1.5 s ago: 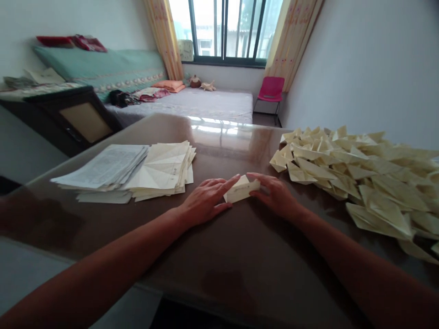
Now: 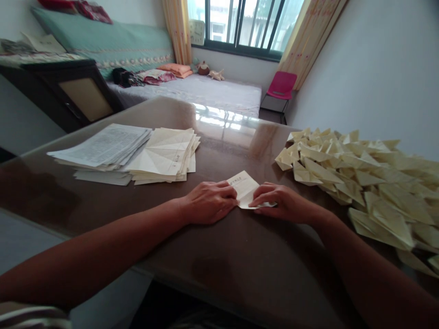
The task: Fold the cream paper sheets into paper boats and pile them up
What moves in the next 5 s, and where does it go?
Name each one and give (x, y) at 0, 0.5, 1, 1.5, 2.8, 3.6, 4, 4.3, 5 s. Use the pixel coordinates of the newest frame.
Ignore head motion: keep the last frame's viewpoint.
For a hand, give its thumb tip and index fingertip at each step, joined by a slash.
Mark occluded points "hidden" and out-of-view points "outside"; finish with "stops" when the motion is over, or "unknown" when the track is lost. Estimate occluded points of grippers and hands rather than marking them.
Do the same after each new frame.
folded cream paper: (246, 190) (243, 189) (243, 189) (243, 189) (248, 191) (241, 172) (247, 185) (247, 193) (249, 194)
left hand: (233, 207)/(239, 206) (228, 205)/(237, 206) (232, 208)/(242, 204) (233, 209)/(241, 205) (237, 210)/(248, 205) (229, 186)/(236, 171) (229, 194)/(239, 186) (235, 215)/(246, 200) (235, 214)/(252, 201)
right hand: (259, 211)/(253, 210) (254, 196)/(264, 205) stops

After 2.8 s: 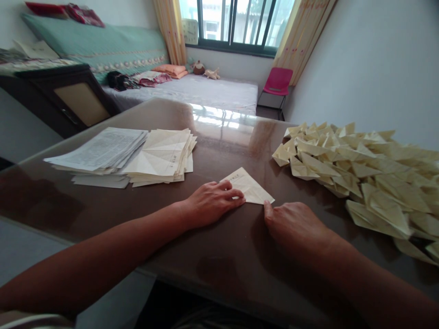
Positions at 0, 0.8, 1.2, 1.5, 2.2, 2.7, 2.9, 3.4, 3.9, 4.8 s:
folded cream paper: (246, 188) (238, 170) (244, 182) (244, 190) (246, 191) (243, 195) (244, 192) stops
left hand: (235, 207)/(246, 202) (226, 184)/(233, 169) (227, 192)/(236, 184) (233, 212)/(243, 197) (233, 212)/(249, 197) (238, 216)/(247, 215) (239, 212)/(242, 211) (238, 197)/(228, 199) (238, 194)/(231, 197) (236, 201)/(240, 197)

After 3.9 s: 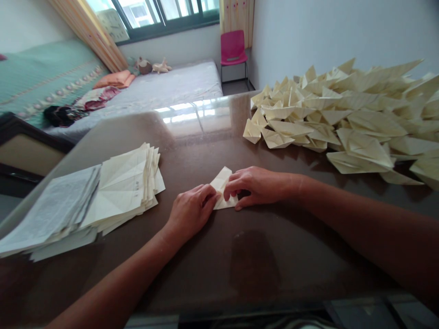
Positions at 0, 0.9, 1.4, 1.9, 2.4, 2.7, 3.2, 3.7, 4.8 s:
folded cream paper: (223, 190) (223, 188) (220, 192) (223, 192) (224, 207) (224, 210) (223, 202) (222, 200) (225, 198)
left hand: (217, 197)/(214, 201) (217, 206)/(221, 198) (217, 213)/(225, 202) (219, 212)/(219, 196) (208, 212)/(219, 203) (229, 229)/(225, 199) (208, 214)/(218, 200) (212, 211)/(214, 210) (213, 209)/(225, 197)
right hand: (238, 209)/(229, 201) (237, 208)/(230, 207) (229, 194)/(221, 183) (235, 197)/(225, 180) (223, 225)/(212, 216) (240, 210)/(224, 199) (236, 205)/(235, 205) (232, 200)/(231, 203) (227, 179)/(224, 181)

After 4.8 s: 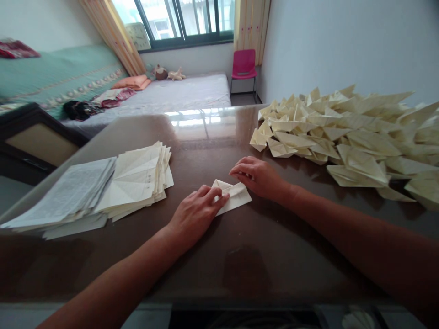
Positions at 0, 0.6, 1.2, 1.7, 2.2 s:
left hand: (218, 207)/(229, 196) (211, 209)/(219, 199) (210, 209)/(220, 197) (208, 208)/(215, 199) (212, 204)/(214, 200)
right hand: (234, 179)/(231, 181) (254, 206)/(239, 188) (244, 204)/(228, 187) unknown

